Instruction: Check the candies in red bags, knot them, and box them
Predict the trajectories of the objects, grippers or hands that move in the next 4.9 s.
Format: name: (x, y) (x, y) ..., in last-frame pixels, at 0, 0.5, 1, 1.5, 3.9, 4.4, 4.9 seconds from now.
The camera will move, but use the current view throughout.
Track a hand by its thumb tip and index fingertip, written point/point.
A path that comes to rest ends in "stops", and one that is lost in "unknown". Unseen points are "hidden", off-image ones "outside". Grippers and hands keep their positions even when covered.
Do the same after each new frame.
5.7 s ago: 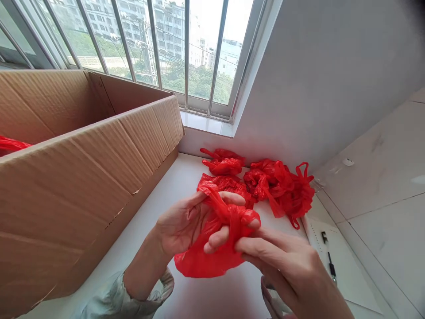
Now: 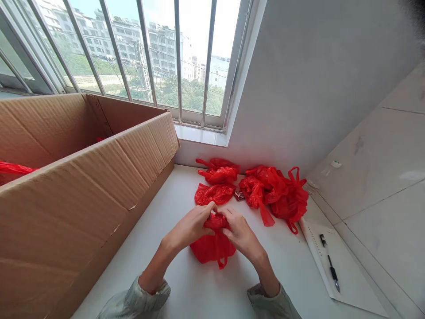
red plastic bag of candies: (214, 241) (210, 242) (210, 234) (211, 233) (213, 247) (213, 253) (208, 247)
left hand: (213, 229)/(215, 224) (206, 229)/(210, 222) (189, 218)/(183, 221) (200, 220)/(199, 230) (192, 293)/(187, 302) (189, 291)/(187, 306) (189, 286)/(194, 302)
right hand: (227, 229)/(213, 218) (225, 230)/(217, 227) (242, 224)/(237, 225) (236, 212)/(236, 214) (227, 249)/(212, 235) (200, 225)/(199, 219) unknown

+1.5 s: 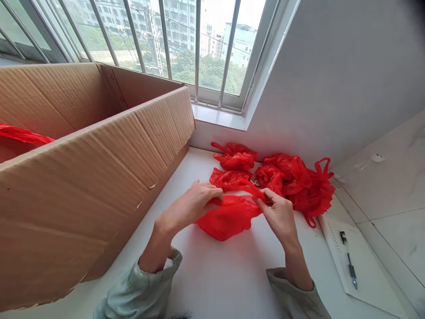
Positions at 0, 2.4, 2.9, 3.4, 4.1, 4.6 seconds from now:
red plastic bag of candies: (226, 215) (229, 229) (226, 234) (224, 229) (236, 213) (223, 220)
left hand: (217, 203)/(216, 212) (215, 274)/(211, 283) (211, 271)/(209, 283) (212, 268)/(218, 283) (202, 191)/(206, 195) (184, 174)/(187, 173)
right hand: (254, 198)/(253, 200) (246, 234)/(230, 219) (215, 207)/(213, 201) unknown

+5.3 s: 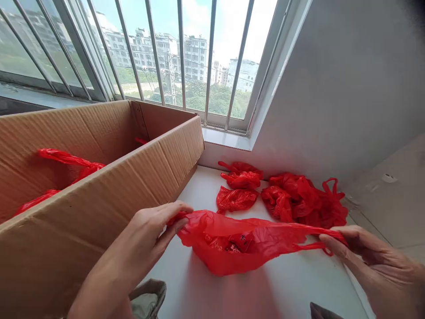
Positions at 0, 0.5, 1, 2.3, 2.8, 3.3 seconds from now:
red plastic bag of candies: (232, 242) (244, 235) (243, 254) (254, 271) (245, 272) (255, 266)
right hand: (321, 238)/(326, 232) (345, 216)/(348, 222) (319, 230)/(321, 219) (276, 264)/(272, 256) outside/(266, 286) (278, 224)/(254, 212)

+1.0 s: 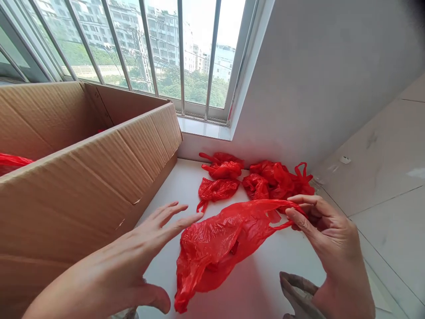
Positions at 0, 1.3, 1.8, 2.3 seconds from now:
red plastic bag of candies: (219, 244) (225, 259) (215, 262) (224, 255)
right hand: (285, 211)/(288, 201) (244, 249)/(242, 242) (250, 310)/(231, 274) (247, 211)/(226, 202)

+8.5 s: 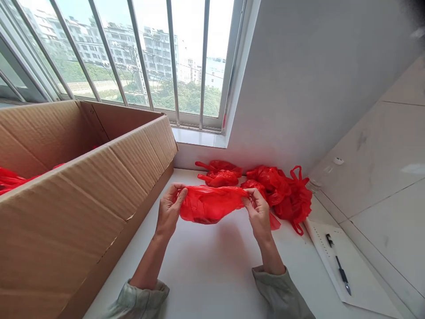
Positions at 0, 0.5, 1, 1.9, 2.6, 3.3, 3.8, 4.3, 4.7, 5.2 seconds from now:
red plastic bag of candies: (211, 203) (219, 223) (213, 215) (215, 226) (222, 222) (220, 232) (223, 243) (217, 231) (214, 237) (218, 229)
left hand: (189, 188)/(189, 191) (211, 223)/(217, 223) (188, 189)/(189, 189) (164, 200)/(163, 203) (183, 225)/(182, 224) (197, 227)/(198, 238) (214, 230)/(216, 224) (191, 217)/(193, 228) (194, 225)/(192, 219) (196, 206)/(200, 198)
right hand: (243, 195)/(241, 196) (223, 227)/(217, 216) (247, 203)/(246, 194) (262, 207)/(268, 190) (254, 215)/(254, 193) (242, 245)/(237, 227) (235, 256)/(226, 207) (254, 239)/(244, 202) (247, 237)/(237, 223) (243, 218)/(233, 204)

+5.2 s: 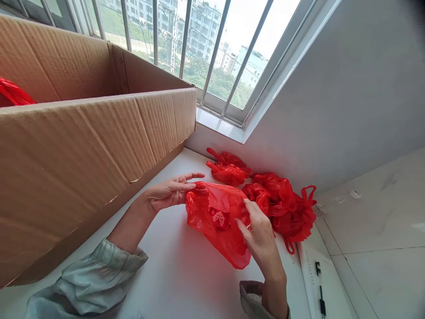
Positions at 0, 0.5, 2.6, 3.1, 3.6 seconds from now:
red plastic bag of candies: (219, 220) (214, 220) (220, 228) (218, 230) (218, 231)
red wrapped candy: hidden hidden hidden (215, 206) (220, 215)
left hand: (203, 190)/(206, 182) (210, 207)/(203, 212) (188, 215)/(200, 224) (183, 217)/(199, 221) (184, 215)/(198, 221)
right hand: (243, 217)/(237, 199) (252, 211)/(243, 200) (212, 219)/(205, 213) (210, 212)/(205, 204) (219, 216)/(213, 216)

